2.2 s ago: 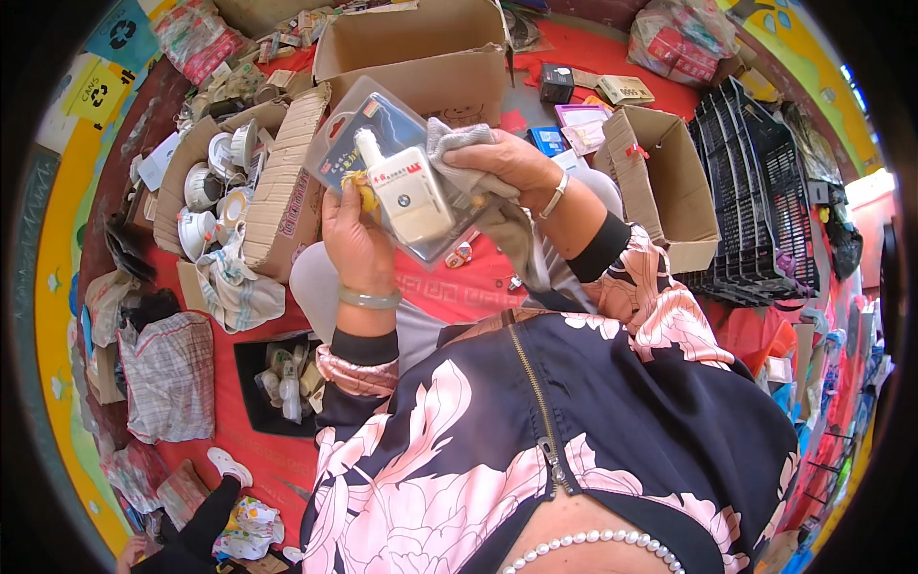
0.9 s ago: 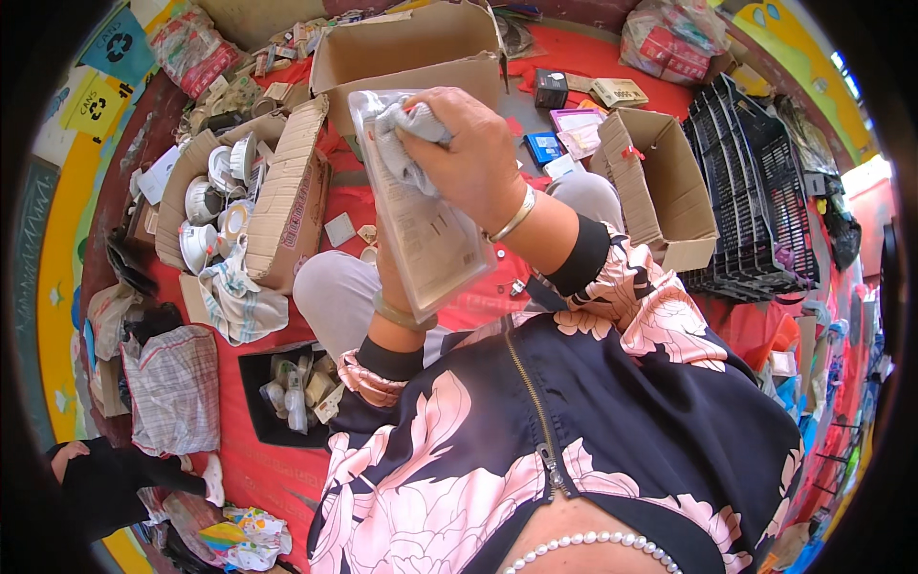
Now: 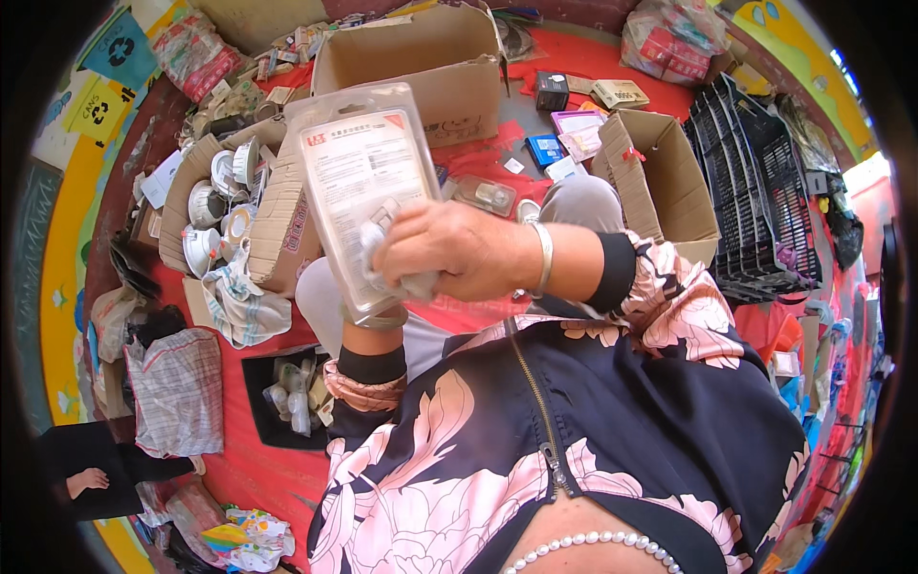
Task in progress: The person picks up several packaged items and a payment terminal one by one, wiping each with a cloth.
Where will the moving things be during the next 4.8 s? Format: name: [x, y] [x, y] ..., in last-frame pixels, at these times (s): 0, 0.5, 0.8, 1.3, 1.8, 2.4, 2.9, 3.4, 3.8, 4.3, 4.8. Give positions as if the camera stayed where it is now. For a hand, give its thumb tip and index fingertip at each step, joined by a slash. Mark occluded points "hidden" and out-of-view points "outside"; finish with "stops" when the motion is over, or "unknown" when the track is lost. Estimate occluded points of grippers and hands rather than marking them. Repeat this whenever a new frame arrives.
clear blister pack with white car charger: [367, 194] [404, 215] [394, 210] [349, 176] [370, 196] [437, 224] [425, 228] [412, 222] [396, 225] [390, 181] [372, 166]
grey wiping cloth: [394, 255] [374, 154] [426, 150] [411, 256] [464, 144] [389, 125] [528, 66] [427, 133] [525, 105] [408, 156] [411, 178]
left hand: [389, 224]/[378, 196] [400, 233]/[396, 198] [401, 252]/[394, 222] [321, 213]/[352, 179] [349, 209]/[387, 173] [383, 221]/[429, 197] [393, 229]/[436, 210] [376, 227]/[419, 204] [357, 234]/[388, 208] [409, 191]/[353, 171] [397, 189]/[333, 174]
right hand: [422, 279]/[401, 280] [400, 160]/[376, 147] [443, 157]/[423, 134] [426, 261]/[415, 238] [499, 79]/[479, 51] [383, 97]/[406, 76] outside [421, 114]/[450, 117] [547, 30]/[529, 50] [388, 122]/[394, 126] [401, 149]/[402, 149]

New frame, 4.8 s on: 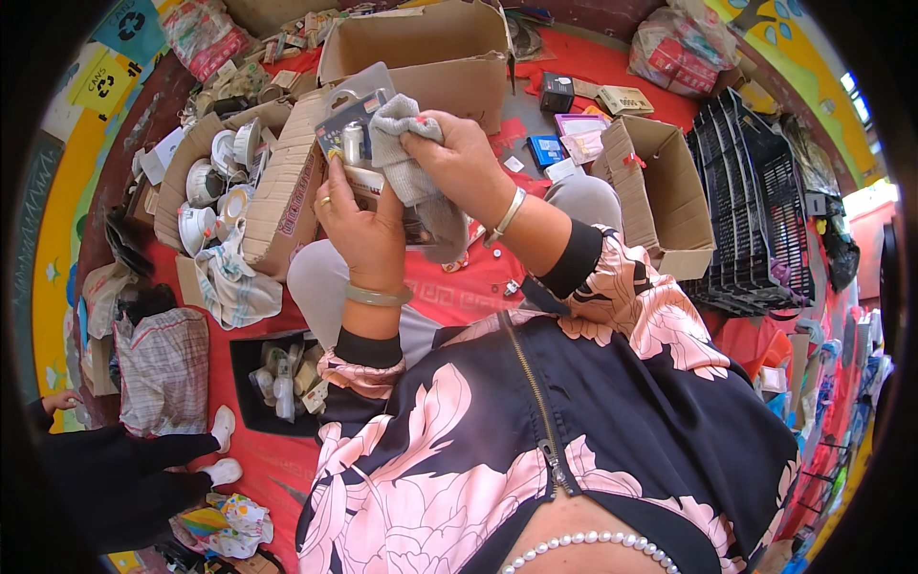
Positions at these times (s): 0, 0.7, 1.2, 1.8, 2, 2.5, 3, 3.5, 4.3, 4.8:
clear blister pack with white car charger: [373, 151] [373, 141] [329, 139] [324, 172] [319, 177] [337, 205] [284, 422] [324, 399] [305, 401] [305, 401]
grey wiping cloth: [412, 165] [435, 170] [414, 206] [397, 206] [419, 176] [391, 218] [467, 200] [465, 196] [462, 203] [704, 194]
white towel with blue stripes: [235, 284] [235, 284] [235, 284] [235, 284] [235, 284] [235, 284] [235, 284] [235, 284] [190, 289] [522, 149]
left hand: [397, 176]/[333, 157] [401, 178]/[338, 146] [344, 166]/[305, 148] [269, 184]/[286, 159] [271, 187]/[284, 159] [333, 212]/[337, 182] [259, 435]/[265, 423] [288, 386]/[287, 405] [143, 280]/[135, 276] [565, 152]/[584, 94]
right hand: [404, 135]/[404, 136] [428, 146]/[416, 145] [424, 206]/[413, 179] [427, 214]/[405, 181] [435, 180]/[428, 140] [418, 238]/[385, 210] [460, 173]/[457, 163] [463, 181]/[461, 171] [461, 176]/[455, 180] [440, 203]/[425, 127]

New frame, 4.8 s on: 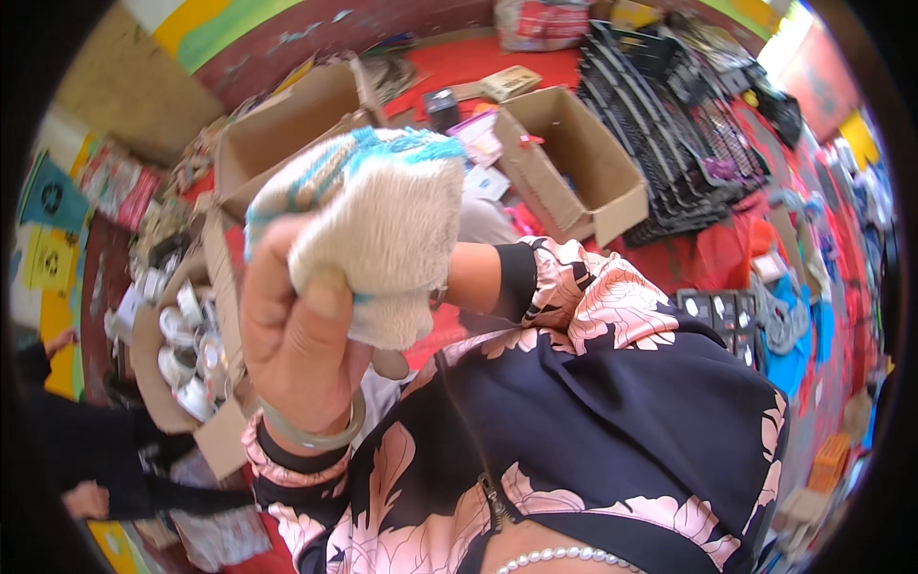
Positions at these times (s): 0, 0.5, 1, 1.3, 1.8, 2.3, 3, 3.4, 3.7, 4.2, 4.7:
grey wiping cloth: [600, 142] [727, 90] [430, 171] [396, 208] [410, 192] [422, 190] [325, 301] [358, 264] [401, 194] [334, 255] [334, 321]
white towel with blue stripes: [366, 222] [658, 92] hidden hidden hidden hidden hidden hidden hidden hidden hidden
white plug-in timer with yellow dial and green socket: [383, 265] [383, 265] [383, 265] [383, 265] [383, 265] [387, 252] [376, 281] [365, 313] [317, 318] [310, 327] [347, 342]
left hand: [299, 284]/[315, 201] [263, 284]/[271, 267] [288, 243]/[296, 239] [360, 293]/[361, 301] [399, 282]/[381, 275] [386, 253]/[382, 250] [329, 310]/[326, 281] [338, 302]/[343, 273] [286, 332]/[298, 296] [274, 348]/[301, 301] [309, 335]/[325, 302]
right hand: [323, 302]/[290, 240] [717, 103]/[708, 98] [418, 104]/[408, 117] [389, 164]/[385, 173] [416, 143]/[408, 156] [423, 140]/[412, 151] [325, 298]/[302, 278] [327, 227]/[328, 219] [393, 138]/[376, 150] [321, 236]/[309, 211] [296, 309]/[288, 290]

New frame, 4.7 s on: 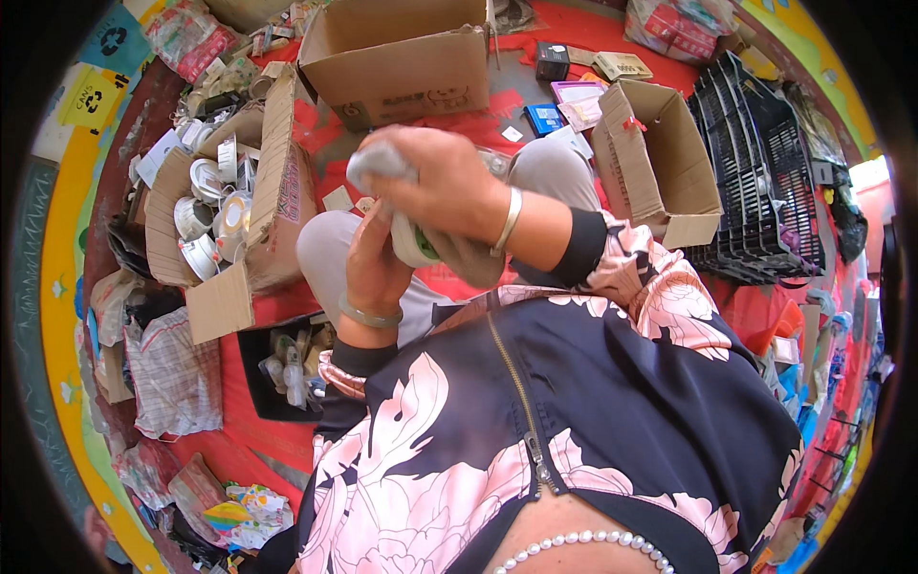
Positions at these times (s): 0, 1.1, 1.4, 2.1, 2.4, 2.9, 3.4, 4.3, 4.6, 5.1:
grey wiping cloth: [416, 201] [406, 234] [433, 219] [481, 189] [494, 124] [470, 216] [399, 166] [409, 168] [489, 172] [489, 229]
white plug-in timer with yellow dial and green socket: [410, 232] [290, 207] [233, 242] [394, 50] [376, 154] [339, 177] [423, 212] [414, 210] [398, 217] [446, 226]
left hand: [373, 209]/[401, 183] [257, 211]/[277, 193] [211, 243]/[223, 238] [362, 35]/[382, 34] [340, 136]/[378, 120] [299, 170]/[337, 142] [362, 174]/[400, 148] [358, 172]/[397, 146] [364, 194]/[378, 160] [443, 227]/[423, 185]
right hand: [379, 172]/[375, 150] [405, 225]/[383, 195] [421, 196]/[404, 179] [483, 143]/[466, 143] [518, 84]/[482, 82] [456, 190]/[436, 173] [400, 171]/[376, 146] [397, 189]/[380, 151] [490, 73]/[449, 84] [412, 165]/[404, 164]

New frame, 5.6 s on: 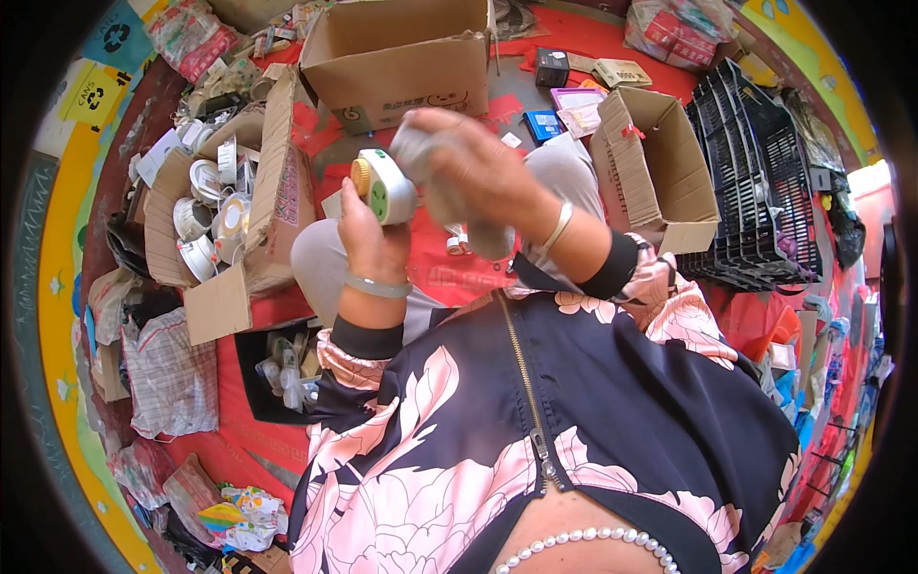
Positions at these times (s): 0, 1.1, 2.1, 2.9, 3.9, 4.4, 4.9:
grey wiping cloth: [448, 175] [484, 160] [430, 189] [493, 189] [515, 164] [398, 243] [421, 234]
white plug-in timer with yellow dial and green socket: [383, 187] [429, 165] hidden [386, 203] [354, 196] [377, 187] [368, 187]
left hand: [345, 177]/[375, 158] [413, 180]/[427, 165] [409, 193]/[429, 169] [334, 204]/[385, 160] [306, 183]/[345, 146] [330, 183]/[371, 160] [319, 174]/[348, 154]
right hand: [434, 155]/[416, 126] [470, 114]/[458, 109] [419, 165]/[414, 152] [464, 145]/[460, 126] [496, 116]/[487, 107] [397, 231]/[380, 221] [417, 218]/[406, 198]

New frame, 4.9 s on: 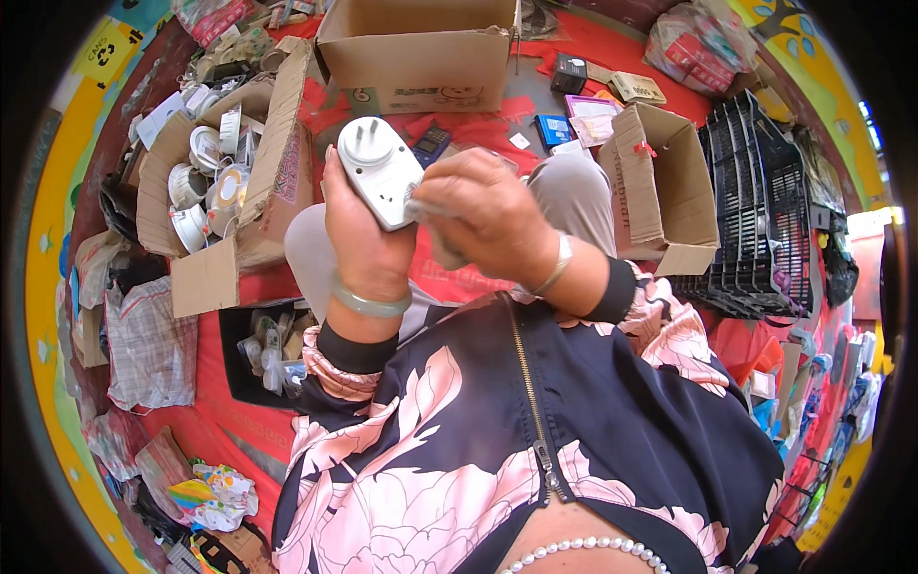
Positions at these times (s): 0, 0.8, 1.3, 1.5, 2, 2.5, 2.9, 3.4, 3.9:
grey wiping cloth: [438, 230] [415, 225] [504, 162] [504, 200] [519, 224] [410, 229] [491, 223] [526, 184] [567, 131]
white plug-in timer with yellow dial and green socket: [383, 172] [392, 161] [417, 204] [447, 229] [425, 219] [406, 180] [287, 262] [318, 339] hidden
left hand: [332, 153]/[366, 135] [340, 155]/[387, 131] [378, 161]/[431, 145] [408, 172]/[454, 165] [402, 176]/[451, 172] [366, 170]/[407, 155] [248, 268]/[259, 247] [285, 339]/[291, 333] [384, 122]/[382, 107]
right hand: [434, 213]/[427, 190] [414, 204]/[404, 188] [502, 141]/[485, 121] [476, 187]/[455, 173] [486, 163]/[469, 156] [405, 210]/[401, 195] [465, 177]/[462, 170] [524, 122]/[519, 123] [619, 90]/[601, 76]

